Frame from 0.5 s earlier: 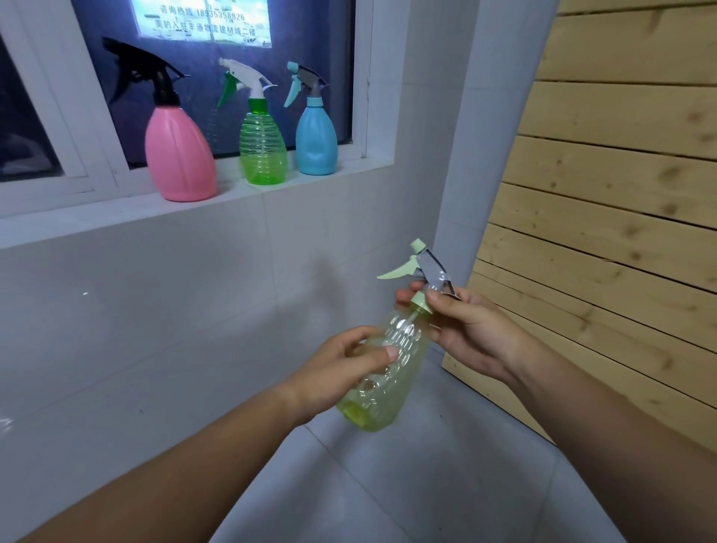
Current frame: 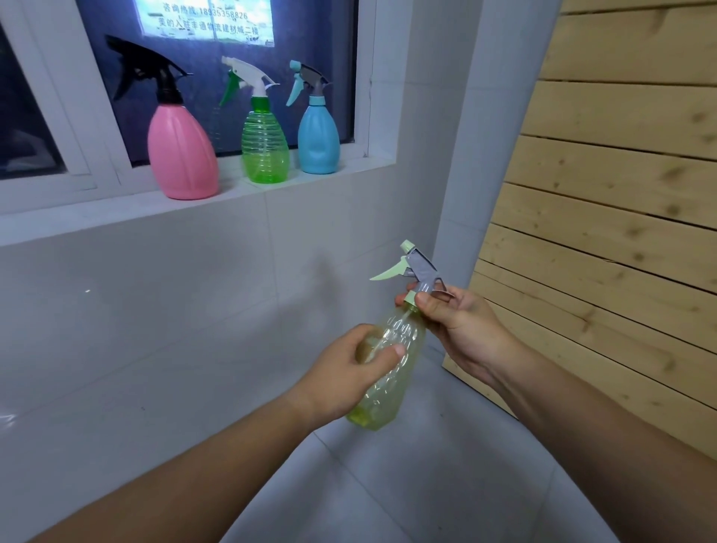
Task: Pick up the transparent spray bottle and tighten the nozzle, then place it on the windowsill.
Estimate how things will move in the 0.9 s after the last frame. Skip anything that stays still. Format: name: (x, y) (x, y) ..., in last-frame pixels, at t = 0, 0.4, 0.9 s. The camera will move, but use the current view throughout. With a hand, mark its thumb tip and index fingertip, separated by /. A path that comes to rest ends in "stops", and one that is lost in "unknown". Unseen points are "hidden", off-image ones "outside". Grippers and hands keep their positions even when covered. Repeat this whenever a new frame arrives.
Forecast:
transparent yellow-green spray bottle: (394, 352) (365, 291) (169, 165)
left hand: (401, 345)/(396, 343) (357, 290)/(360, 276) (163, 177)/(158, 161)
right hand: (415, 297)/(408, 292) (382, 293)/(380, 275) (181, 180)/(192, 152)

